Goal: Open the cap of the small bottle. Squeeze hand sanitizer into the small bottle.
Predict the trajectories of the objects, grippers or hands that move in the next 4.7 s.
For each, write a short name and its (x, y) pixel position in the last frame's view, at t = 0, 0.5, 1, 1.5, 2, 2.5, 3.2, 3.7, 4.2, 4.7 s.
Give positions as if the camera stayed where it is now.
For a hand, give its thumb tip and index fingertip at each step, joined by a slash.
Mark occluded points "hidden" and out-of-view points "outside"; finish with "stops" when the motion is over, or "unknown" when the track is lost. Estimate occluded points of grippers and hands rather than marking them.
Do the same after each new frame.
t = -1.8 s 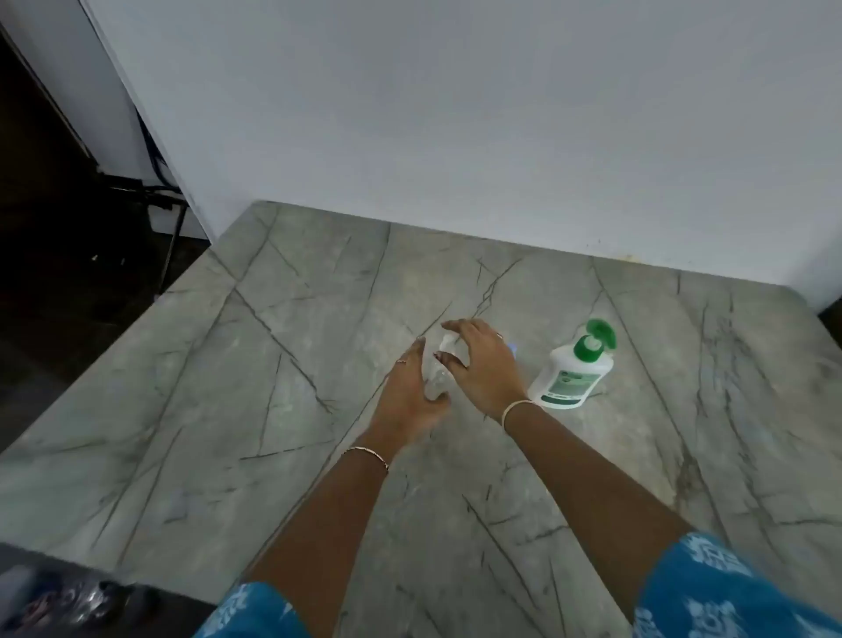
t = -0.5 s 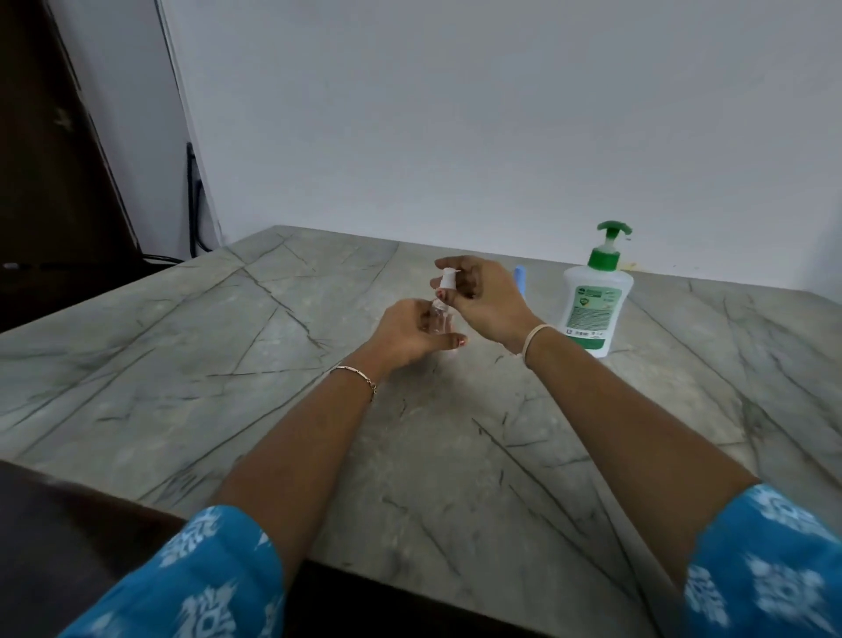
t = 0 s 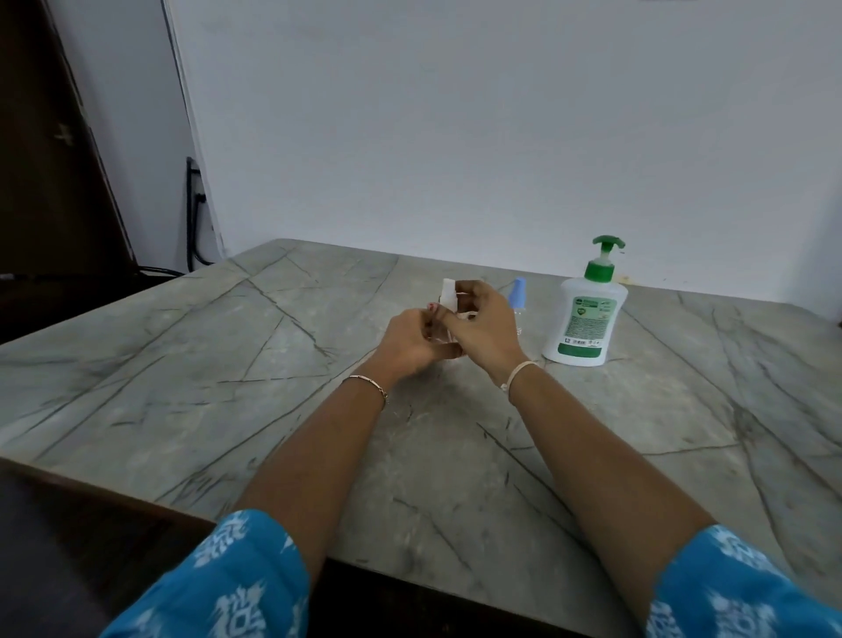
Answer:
small clear plastic bottle: (441, 334) (442, 333) (441, 329) (441, 331) (441, 331) (442, 332) (443, 329) (451, 329) (474, 335) (477, 337)
white spray cap with tube: (449, 295) (448, 296) (451, 294) (451, 290) (454, 292) (463, 273) (560, 281) (521, 346) (514, 352) (519, 356)
left hand: (464, 350)/(451, 333) (468, 351)/(450, 335) (463, 337)/(447, 325) (472, 334)/(452, 331) (473, 334)/(452, 336) (472, 333)/(450, 324) (471, 336)/(452, 329) (482, 342)/(459, 332) (501, 351)/(478, 337) (494, 364)/(476, 329)
right hand: (431, 304)/(449, 287) (450, 300)/(455, 289) (438, 301)/(444, 293) (444, 297)/(454, 288) (445, 301)/(459, 293) (453, 277)/(468, 261) (548, 281)/(559, 272) (508, 349)/(525, 343) (510, 353)/(518, 348) (523, 336)/(538, 323)

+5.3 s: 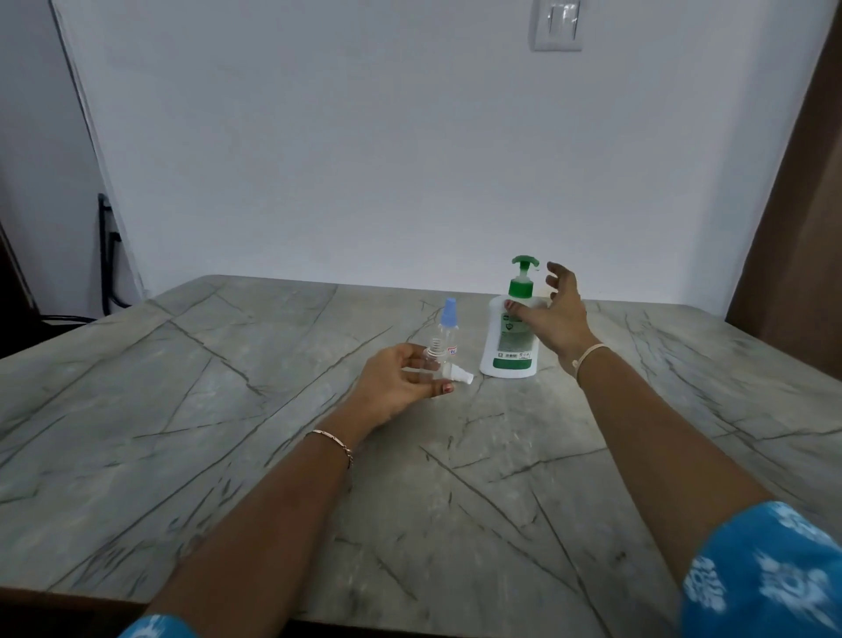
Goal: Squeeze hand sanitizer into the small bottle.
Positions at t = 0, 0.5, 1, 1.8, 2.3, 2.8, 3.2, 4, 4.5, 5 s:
white sanitizer bottle with green pump: (513, 330) (526, 334) (523, 335) (518, 362) (509, 390) (504, 393) stops
left hand: (453, 390)/(435, 358) (456, 389)/(438, 357) (457, 390)/(440, 357) (457, 388)/(439, 355) (455, 388)/(432, 356) (453, 361)/(438, 338) (453, 361)/(441, 340) (448, 357)/(436, 339) stops
right hand: (503, 302)/(544, 265) (503, 315)/(522, 295) (509, 330)/(526, 303) (485, 357)/(491, 252) (473, 387)/(446, 310) (467, 388)/(443, 321) (457, 380)/(445, 325) stops

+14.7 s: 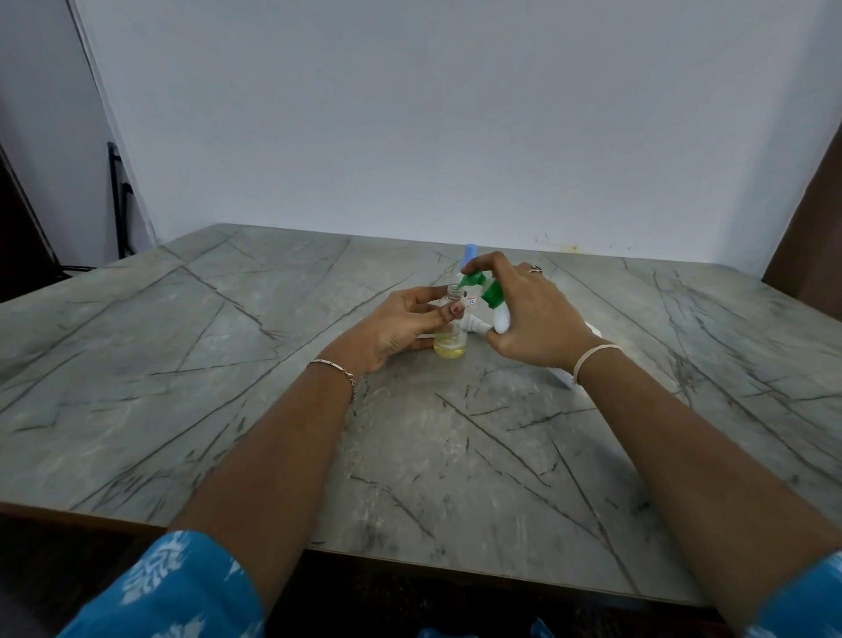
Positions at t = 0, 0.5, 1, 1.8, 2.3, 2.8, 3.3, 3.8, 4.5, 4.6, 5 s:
right hand: (478, 325)/(468, 271) (477, 324)/(466, 269) (478, 325)/(457, 255) (470, 324)/(464, 269) stops

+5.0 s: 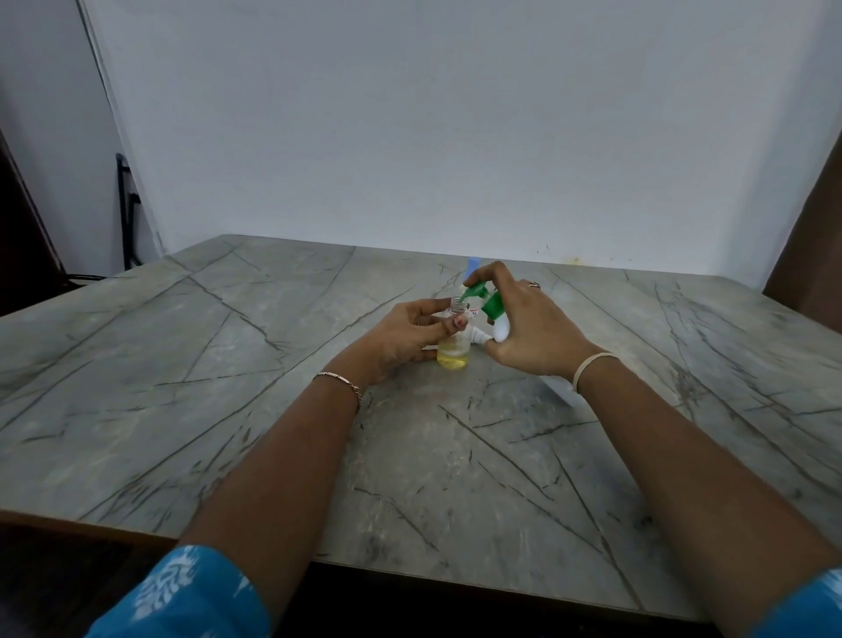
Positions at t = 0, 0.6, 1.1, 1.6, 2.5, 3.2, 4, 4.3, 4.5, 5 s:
left hand: (464, 320)/(464, 306) (465, 320)/(464, 305) (465, 319)/(463, 305) (463, 320)/(464, 304) (470, 349)/(462, 304) (467, 327)/(466, 306) (466, 327)/(463, 308) (466, 328)/(462, 308) (464, 329)/(463, 308) (470, 362)/(456, 302)

